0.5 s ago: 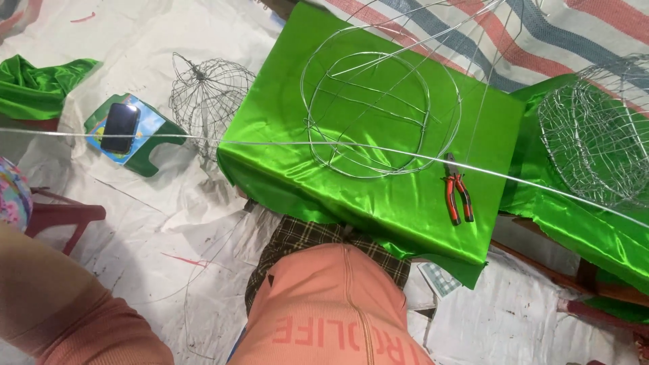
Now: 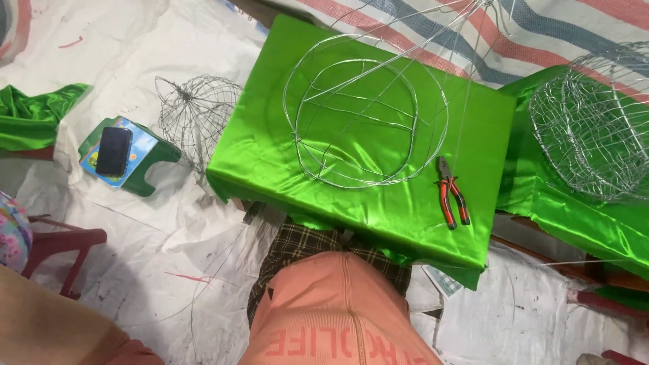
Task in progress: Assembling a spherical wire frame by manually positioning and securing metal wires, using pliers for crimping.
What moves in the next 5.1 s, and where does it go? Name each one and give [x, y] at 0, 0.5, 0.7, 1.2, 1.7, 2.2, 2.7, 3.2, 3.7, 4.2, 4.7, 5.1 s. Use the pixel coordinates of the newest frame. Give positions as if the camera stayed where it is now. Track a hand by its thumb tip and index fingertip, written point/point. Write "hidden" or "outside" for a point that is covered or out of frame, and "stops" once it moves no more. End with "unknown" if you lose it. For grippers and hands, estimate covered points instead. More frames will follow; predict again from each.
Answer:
long silver wire strand: hidden [355, 179] [295, 195] [287, 208] [335, 215] [327, 239] [335, 228] [368, 249] [431, 240] [440, 252] [461, 265] [471, 280]

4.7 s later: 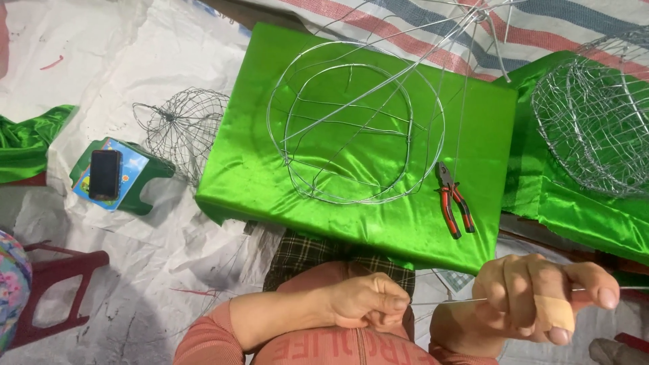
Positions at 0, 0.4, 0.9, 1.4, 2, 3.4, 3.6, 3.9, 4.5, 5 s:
long silver wire strand: [456, 301] [446, 311] [322, 283] [231, 262] [273, 264] hidden [313, 241] stops
left hand: [404, 307]/[383, 319] [421, 309]/[429, 318] [281, 232]/[289, 238] [65, 231]/[120, 246] [59, 240]/[85, 243] [69, 228]/[39, 268] [123, 192]/[95, 199] [284, 182]/[283, 172] [308, 152]/[308, 142] [280, 140]/[285, 135]
right hand: [609, 294]/[606, 303] [630, 337]/[633, 350] [453, 253]/[448, 227] [303, 272]/[296, 270] [341, 277]/[333, 272] [513, 316]/[513, 295] [527, 317]/[530, 274] [421, 265]/[420, 241] [319, 192]/[326, 173] [300, 191]/[314, 191]

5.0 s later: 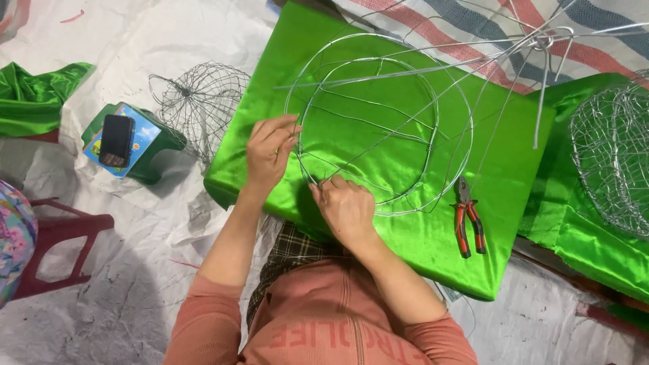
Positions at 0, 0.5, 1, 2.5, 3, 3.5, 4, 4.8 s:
round silver wire frame with spokes: [375, 124] [374, 124] [374, 124] [366, 122] [362, 121] [360, 119] stops
left hand: [296, 137]/[303, 131] [275, 129]/[280, 115] [284, 164]/[285, 151] [303, 169]/[288, 150] [377, 212]/[368, 199] [378, 200]/[365, 195] [379, 198]/[364, 190] [377, 203]/[361, 194]
right hand: [311, 191]/[325, 192] [344, 237]/[349, 219] [441, 229]/[441, 224] [443, 169]/[437, 164] [438, 175]/[429, 174] [440, 168]/[428, 167] [395, 210]/[393, 201] [454, 221]/[469, 221]

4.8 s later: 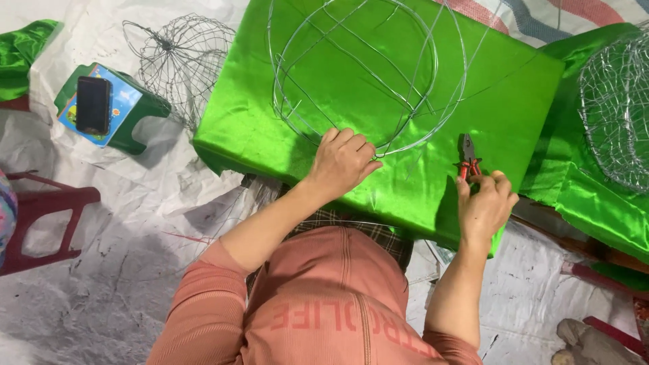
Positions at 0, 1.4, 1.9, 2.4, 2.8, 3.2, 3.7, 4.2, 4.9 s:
round silver wire frame with spokes: [363, 71] [372, 78] [375, 78] [370, 79] [369, 79] [368, 77] [371, 74] [367, 75] [366, 75]
red and black pliers: [469, 168] [384, 200] [383, 203] [376, 204] [375, 202] [431, 187] [435, 185] stops
left hand: [383, 162]/[366, 153] [373, 154]/[369, 158] [371, 152]/[369, 158] [368, 152]/[369, 159] [372, 150]/[371, 153] [386, 156]/[373, 132] [379, 152]/[369, 144] [367, 156]/[368, 141] [318, 159]/[303, 138]
right hand: [459, 183]/[474, 182] [399, 244]/[381, 215] [394, 232]/[388, 222] [378, 232]/[381, 226] [368, 232]/[371, 222] [415, 209]/[425, 192] [436, 164]/[430, 151] [435, 135]/[424, 122] [441, 143]/[420, 128]

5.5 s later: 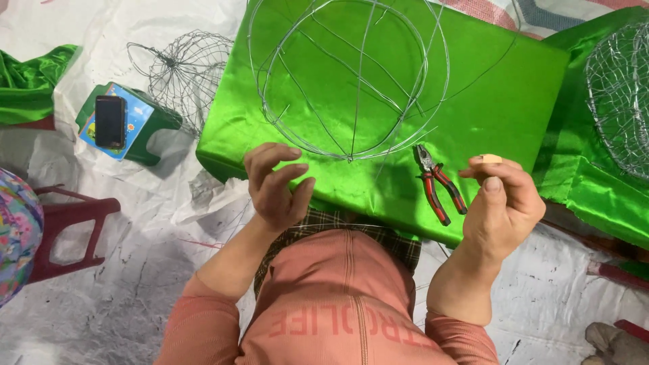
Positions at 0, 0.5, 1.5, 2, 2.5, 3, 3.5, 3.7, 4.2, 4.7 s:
round silver wire frame with spokes: [347, 73] [347, 73] [359, 78] [373, 76] [372, 76] [375, 78] [383, 79] [386, 80] stops
left hand: [309, 173]/[304, 169] [252, 137]/[234, 119] [268, 118]/[265, 107] [310, 148]/[312, 138] [330, 152]/[325, 152] [337, 160]/[333, 158] [340, 161]/[335, 154] [344, 166]/[341, 162] [339, 176]/[335, 159] [347, 162]/[352, 175]
right hand: [487, 177]/[483, 166] [423, 170]/[422, 159] [379, 192]/[375, 185] [332, 160]/[333, 153] [341, 160]/[338, 159] [344, 159]/[339, 161] [345, 166]/[347, 164] [349, 162]/[349, 164] [350, 167]/[352, 164] [354, 168]/[354, 168]

